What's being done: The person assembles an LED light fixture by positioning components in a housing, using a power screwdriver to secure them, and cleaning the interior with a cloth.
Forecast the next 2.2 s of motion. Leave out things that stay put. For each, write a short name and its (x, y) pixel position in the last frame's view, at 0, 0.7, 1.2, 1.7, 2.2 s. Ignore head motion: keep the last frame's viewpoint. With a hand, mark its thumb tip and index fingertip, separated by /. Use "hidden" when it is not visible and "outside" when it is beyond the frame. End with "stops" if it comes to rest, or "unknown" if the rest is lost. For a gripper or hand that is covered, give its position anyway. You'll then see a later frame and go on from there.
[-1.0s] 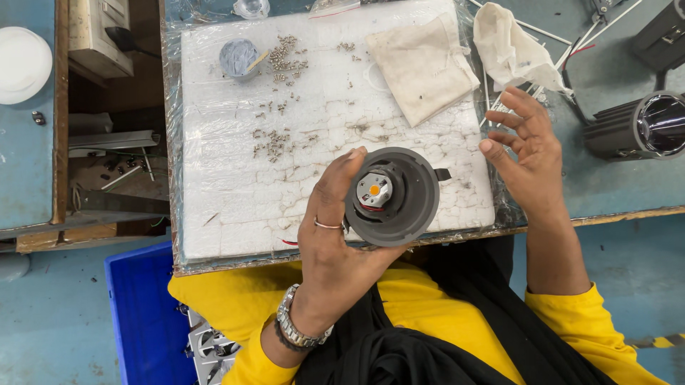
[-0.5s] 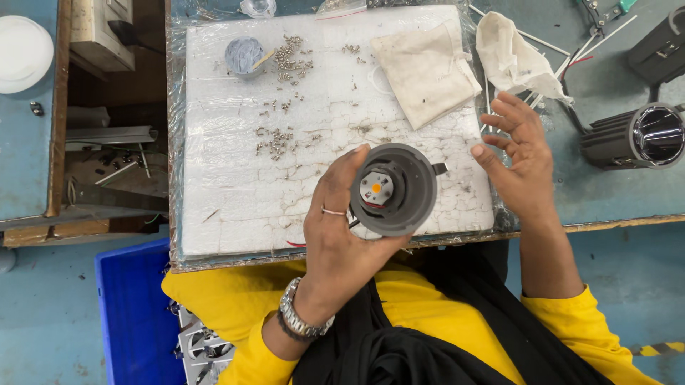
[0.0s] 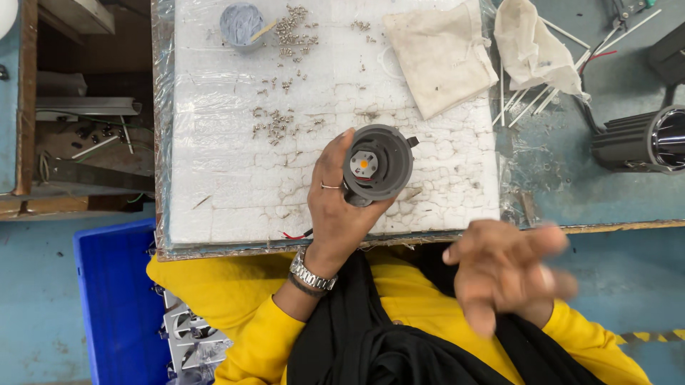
left hand: (396, 187)/(350, 133) (394, 187)/(344, 132) (395, 188)/(342, 134) (396, 187)/(338, 130) (405, 188)/(331, 118)
right hand: (488, 315)/(543, 263) (481, 314)/(449, 258) (433, 269)/(433, 265) (399, 266)/(420, 269) (401, 251)/(413, 243)

